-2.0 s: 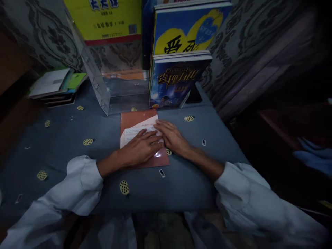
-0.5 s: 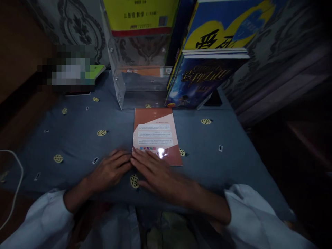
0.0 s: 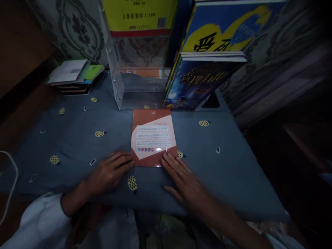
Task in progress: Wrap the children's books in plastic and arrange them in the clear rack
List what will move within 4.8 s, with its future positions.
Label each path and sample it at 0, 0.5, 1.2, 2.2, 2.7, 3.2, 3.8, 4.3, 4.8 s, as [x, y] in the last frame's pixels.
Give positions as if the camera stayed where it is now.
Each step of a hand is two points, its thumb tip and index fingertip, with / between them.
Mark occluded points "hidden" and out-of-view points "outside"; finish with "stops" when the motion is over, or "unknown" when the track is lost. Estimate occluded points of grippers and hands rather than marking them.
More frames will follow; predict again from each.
orange children's picture book in clear plastic cover: [153, 136] [153, 135] [154, 138] [154, 136] [155, 137] [157, 153] [162, 172] [170, 126] [153, 138]
left hand: [125, 166]/[136, 164] [130, 159]/[139, 154] [131, 158]/[140, 151] [130, 158]/[140, 152] [130, 159]/[141, 151] [132, 187]/[143, 169] [131, 213]/[140, 187] [137, 123]/[140, 126] [135, 125]/[133, 117]
right hand: [163, 182]/[160, 160] [139, 161]/[130, 146] [134, 123]/[129, 116] [163, 145]/[158, 130] [166, 135]/[163, 121] [173, 192]/[170, 158] [190, 200]/[181, 177] [189, 136]/[182, 138] [172, 135]/[175, 145]

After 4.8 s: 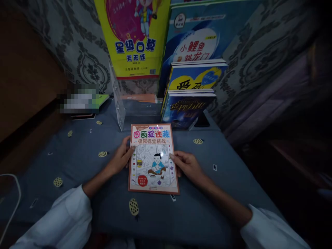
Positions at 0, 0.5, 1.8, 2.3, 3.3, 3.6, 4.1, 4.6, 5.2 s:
left hand: [137, 146]/[135, 138] [133, 144]/[133, 139] [137, 143]/[139, 136] [140, 143]/[145, 134] [146, 140]/[152, 134] [146, 139]/[152, 135] [150, 139]/[157, 134] [158, 138]/[165, 134] [159, 136]/[162, 133]
right hand: [169, 154]/[173, 163] [169, 151]/[171, 155] [140, 152]/[141, 137] [141, 151]/[141, 137] [155, 143]/[154, 135] [157, 142]/[155, 135] [162, 143]/[159, 135] [166, 141]/[159, 134] [165, 139]/[158, 133]

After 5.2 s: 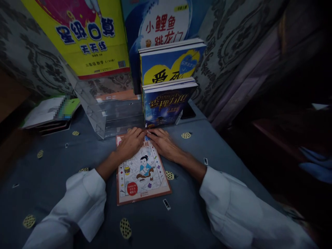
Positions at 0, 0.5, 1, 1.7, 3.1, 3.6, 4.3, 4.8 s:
left hand: [144, 138]/[147, 133] [144, 140]/[152, 135] [149, 145]/[153, 137] [150, 149]/[155, 143] [152, 165]/[160, 160] [153, 176]/[163, 171] [158, 199]/[167, 191] [158, 207]/[164, 195]
right hand: [151, 140]/[142, 134] [154, 150]/[148, 141] [155, 157]/[148, 146] [158, 166]/[151, 151] [163, 189]/[158, 179] [171, 196]/[161, 192] [176, 203]/[166, 199] [176, 206]/[162, 197]

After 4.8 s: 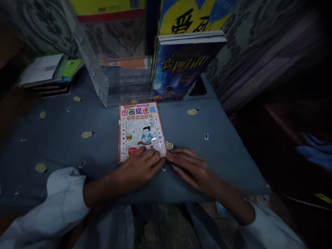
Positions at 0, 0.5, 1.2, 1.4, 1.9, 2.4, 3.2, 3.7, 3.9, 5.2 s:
left hand: [156, 167]/[163, 158] [148, 172]/[155, 161] [119, 178]/[129, 165] [120, 177]/[129, 165] [120, 175]/[128, 165] [120, 174]/[128, 164] [129, 118]/[124, 108] [121, 117]/[124, 117] [115, 116]/[119, 114] [118, 120]/[123, 121]
right hand: [173, 166]/[163, 157] [171, 166]/[159, 159] [168, 165]/[159, 163] [156, 168]/[147, 164] [125, 158]/[114, 151] [127, 133]/[125, 119] [142, 138]/[140, 126] [151, 126]/[158, 107] [151, 123]/[149, 128] [152, 125]/[151, 131]

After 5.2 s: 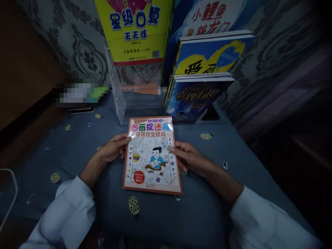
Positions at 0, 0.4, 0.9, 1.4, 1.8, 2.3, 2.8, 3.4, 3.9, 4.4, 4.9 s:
orange children's picture book in clear plastic cover: [151, 153] [152, 153] [153, 144] [155, 150] [154, 154] stops
left hand: [133, 139]/[137, 140] [134, 140]/[136, 141] [129, 133]/[132, 134] [130, 152]/[134, 147] [133, 160]/[140, 154] [136, 145]/[140, 138] [140, 139]/[140, 130] [147, 137]/[147, 129] [147, 137]/[150, 129] [157, 135]/[159, 129] [158, 137]/[162, 129]
right hand: [166, 147]/[164, 152] [167, 148]/[165, 154] [177, 145]/[169, 151] [174, 150]/[165, 141] [172, 153]/[159, 147] [166, 150]/[159, 144] [152, 145]/[148, 132] [153, 145]/[148, 131] [161, 137]/[157, 129] [163, 135]/[159, 128] [169, 141]/[164, 131]

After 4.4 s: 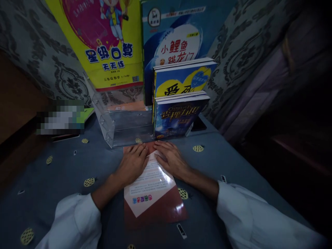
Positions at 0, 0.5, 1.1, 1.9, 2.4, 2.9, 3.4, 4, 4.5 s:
left hand: [149, 156]/[150, 149] [150, 158]/[153, 148] [162, 170]/[166, 157] [167, 171]/[167, 154] [165, 170]/[167, 159] [165, 169]/[167, 159] [164, 169]/[167, 161] [166, 175]/[169, 168] [168, 182]/[167, 173]
right hand: [155, 155]/[150, 146] [162, 162]/[155, 150] [165, 153]/[155, 141] [166, 150]/[155, 142] [168, 153]/[154, 144] [169, 154]/[154, 144] [171, 158]/[156, 148] [174, 162]/[158, 153] [177, 168]/[162, 161]

